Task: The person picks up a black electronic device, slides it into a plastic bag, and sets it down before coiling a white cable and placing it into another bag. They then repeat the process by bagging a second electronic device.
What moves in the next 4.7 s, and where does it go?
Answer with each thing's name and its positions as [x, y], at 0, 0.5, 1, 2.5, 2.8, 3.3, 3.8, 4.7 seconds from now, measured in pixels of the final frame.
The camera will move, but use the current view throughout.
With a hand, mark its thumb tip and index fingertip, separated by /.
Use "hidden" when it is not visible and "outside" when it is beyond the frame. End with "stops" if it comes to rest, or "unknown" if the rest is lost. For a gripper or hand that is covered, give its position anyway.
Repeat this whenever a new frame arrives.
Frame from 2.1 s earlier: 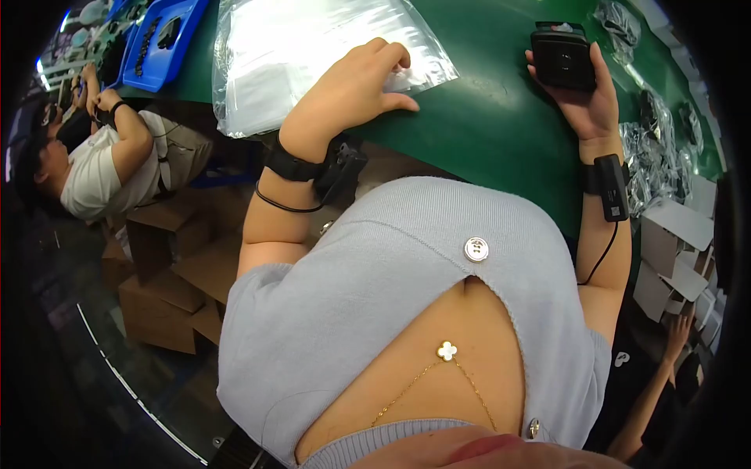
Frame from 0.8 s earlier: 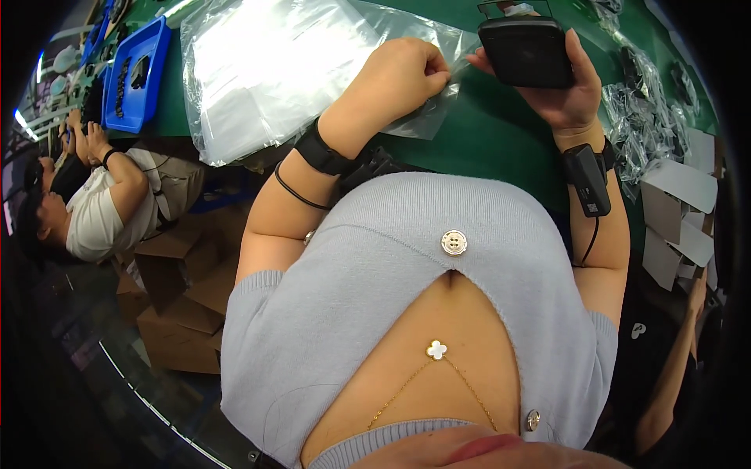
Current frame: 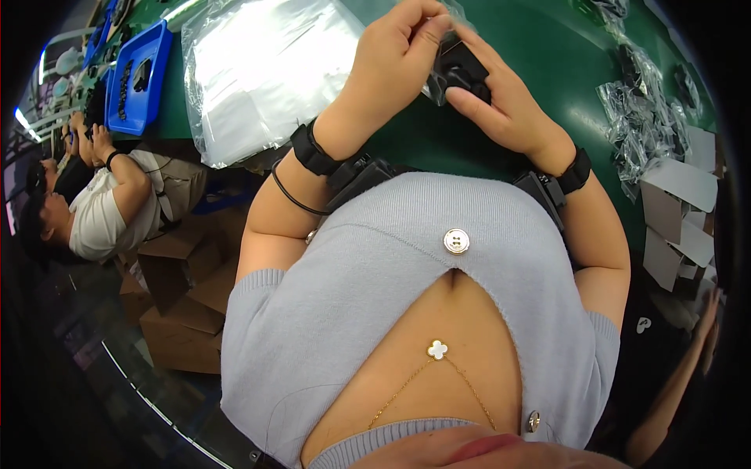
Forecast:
black electronic device: [462, 70] [474, 31] [509, 52] [462, 18] [437, 42] [464, 29] [466, 16] [464, 67]
clear plastic bag: [437, 53] [468, 24] [470, 20] [441, 22] [463, 46] [493, 56] [495, 42] [504, 80]
left hand: [444, 22]/[445, 28] [492, 73]/[505, 68] [470, 80]/[479, 76] [548, 79]/[553, 71] [564, 140]/[565, 129] [410, 26]/[400, 27] [400, 36]/[400, 50] [437, 69]/[432, 44]
right hand: [452, 91]/[448, 31] [460, 60]/[470, 18] [530, 15]/[472, 7] [464, 59]/[457, 26] [445, 57]/[438, 11] [477, 51]/[483, 9] [582, 86]/[567, 55] [595, 145]/[591, 135]

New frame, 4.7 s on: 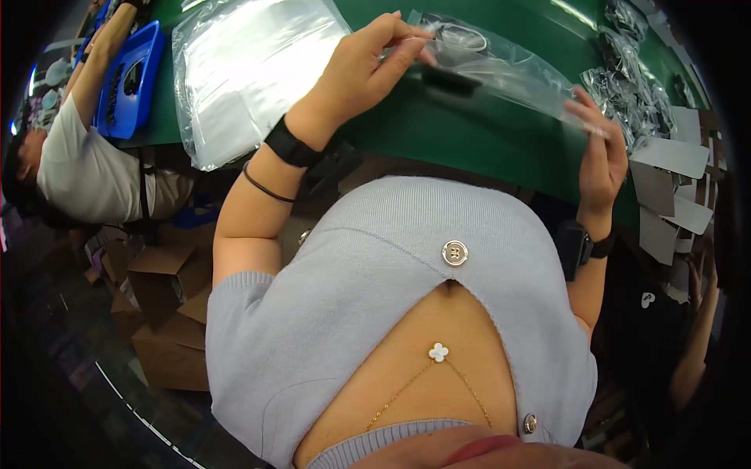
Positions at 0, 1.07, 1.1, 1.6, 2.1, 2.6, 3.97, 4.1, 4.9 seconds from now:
black electronic device: [453, 56] outside outside outside stops
clear plastic bag: [493, 64] outside outside outside stops
black electronic device: outside outside outside outside outside hidden [395, 34] [389, 39] [377, 81]
clear plastic bag: hidden hidden hidden hidden hidden [276, 57] [344, 90] [340, 77] [347, 36]
left hand: [429, 57]/[423, 34] [421, 26]/[407, 4] [411, 29]/[397, 5] [376, 87]/[363, 47] [368, 84]/[352, 47] [316, 78]/[309, 62] [366, 47]/[367, 55] [335, 30]/[340, 34] [353, 41]/[352, 36]
right hand: [581, 124]/[577, 115] outside outside outside outside outside [427, 12]/[381, 10] [402, 39]/[375, 19] [381, 96]/[359, 45]

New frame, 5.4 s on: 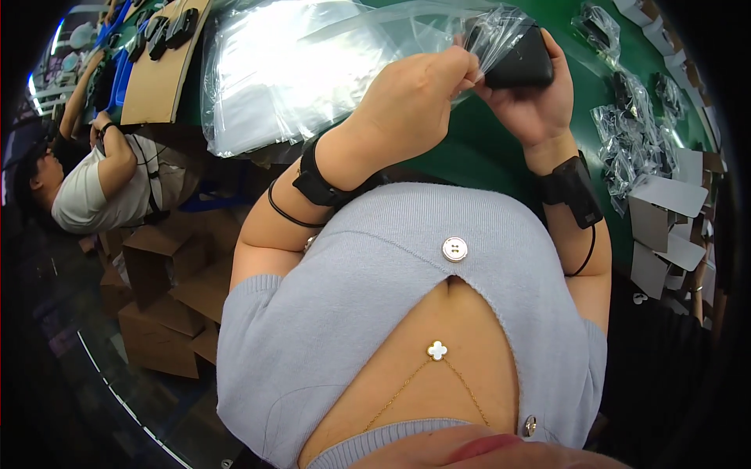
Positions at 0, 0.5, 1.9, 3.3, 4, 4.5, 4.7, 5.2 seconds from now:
black electronic device: [512, 53] [467, 37] hidden [515, 51] [514, 74] [537, 35] [573, 12] [603, 16]
clear plastic bag: [452, 41] [459, 40] [540, 100] [541, 78] [534, 75] [537, 35] [573, 12] [603, 16]
left hand: [453, 83]/[466, 76] [513, 94]/[529, 87] [509, 50]/[510, 32] [478, 56]/[481, 47] [485, 53]/[476, 26] [496, 50]/[488, 29] [501, 93]/[493, 46] [479, 132]/[488, 84]
right hand: [536, 39]/[485, 21] [485, 55]/[463, 49] [485, 69]/[480, 32] [584, 138]/[594, 113] [594, 76]/[594, 81] [528, 46]/[519, 33] [580, 8]/[572, 7] outside

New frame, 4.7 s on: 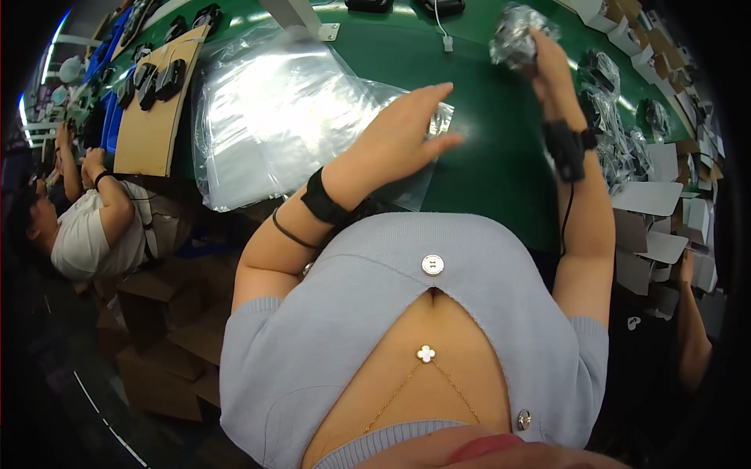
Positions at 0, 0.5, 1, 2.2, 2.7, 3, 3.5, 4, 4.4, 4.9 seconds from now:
black electronic device: [519, 38] [595, 74] stops
clear plastic bag: [519, 38] [595, 74] stops
black electronic device: [441, 6] [434, 2] hidden [497, 95] [492, 111] [489, 127] [455, 150] [458, 146] [464, 163] [430, 126]
clear plastic bag: [393, 129] [393, 129] [393, 129] [403, 136] [403, 126] [403, 134] [391, 127] [389, 125] [398, 124] [400, 101]
left hand: [453, 133]/[444, 90] [438, 169]/[443, 123] [432, 153]/[433, 118] [427, 143]/[412, 136] [415, 150]/[406, 144] [416, 154]/[412, 151] [390, 125]/[390, 124] [399, 138]/[391, 131] [407, 140]/[403, 136] [428, 139]/[431, 130]
right hand: [527, 31]/[520, 30] [455, 29]/[442, 19] outside [527, 71]/[493, 63] [523, 77]/[483, 70] [525, 88]/[481, 80] [474, 135]/[441, 117] [477, 133]/[445, 117] [504, 156]/[457, 119] [433, 140]/[435, 95]

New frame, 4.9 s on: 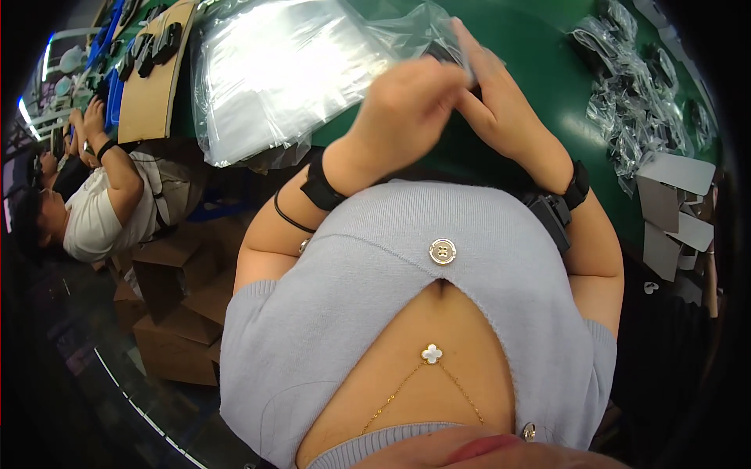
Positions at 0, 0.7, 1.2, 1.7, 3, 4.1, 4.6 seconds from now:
black electronic device: [451, 63] [446, 31] [462, 26] [460, 10] [438, 58] outside [613, 10]
clear plastic bag: [417, 41] [461, 33] [483, 49] [487, 34] [465, 59] outside [613, 10]
left hand: [449, 78]/[452, 67] [520, 121]/[530, 105] [404, 29]/[386, 18] [394, 36]/[385, 36] [420, 48]/[401, 24] [408, 100]/[402, 56] [404, 94]/[403, 58]
right hand: [455, 82]/[456, 35] [439, 56]/[454, 6] [461, 56]/[491, 6] [496, 33]/[504, 0] [538, 53]/[539, 56] outside outside

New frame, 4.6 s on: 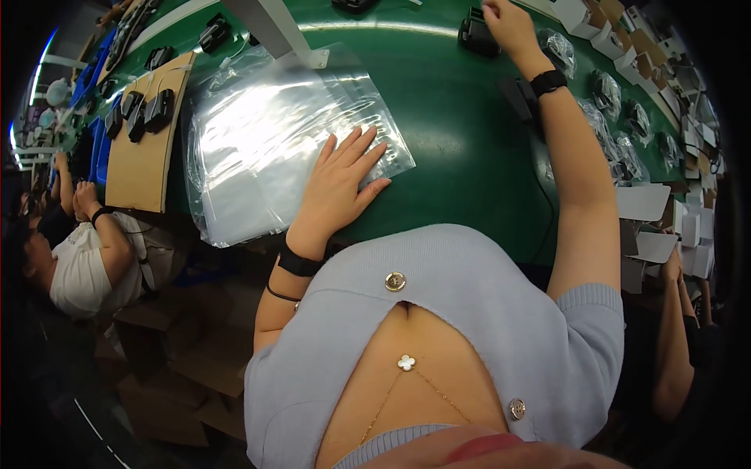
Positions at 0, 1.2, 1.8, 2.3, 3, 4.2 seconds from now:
black electronic device: [479, 33] [484, 41] [497, 43] [508, 45] [512, 234] [440, 183]
clear plastic bag: [346, 129] [346, 129] [351, 132] [364, 132] [368, 126] [382, 168]
left hand: [385, 178]/[383, 144] [338, 169]/[336, 154] [377, 175]/[369, 174] [381, 180]/[380, 165] [395, 152]/[393, 137] [381, 121]/[383, 126]
right hand: [480, 12]/[482, 10] [494, 16]/[508, 24] [495, 26]/[520, 18] [510, 37]/[524, 31] [535, 98]/[489, 77] [439, 175]/[424, 137]

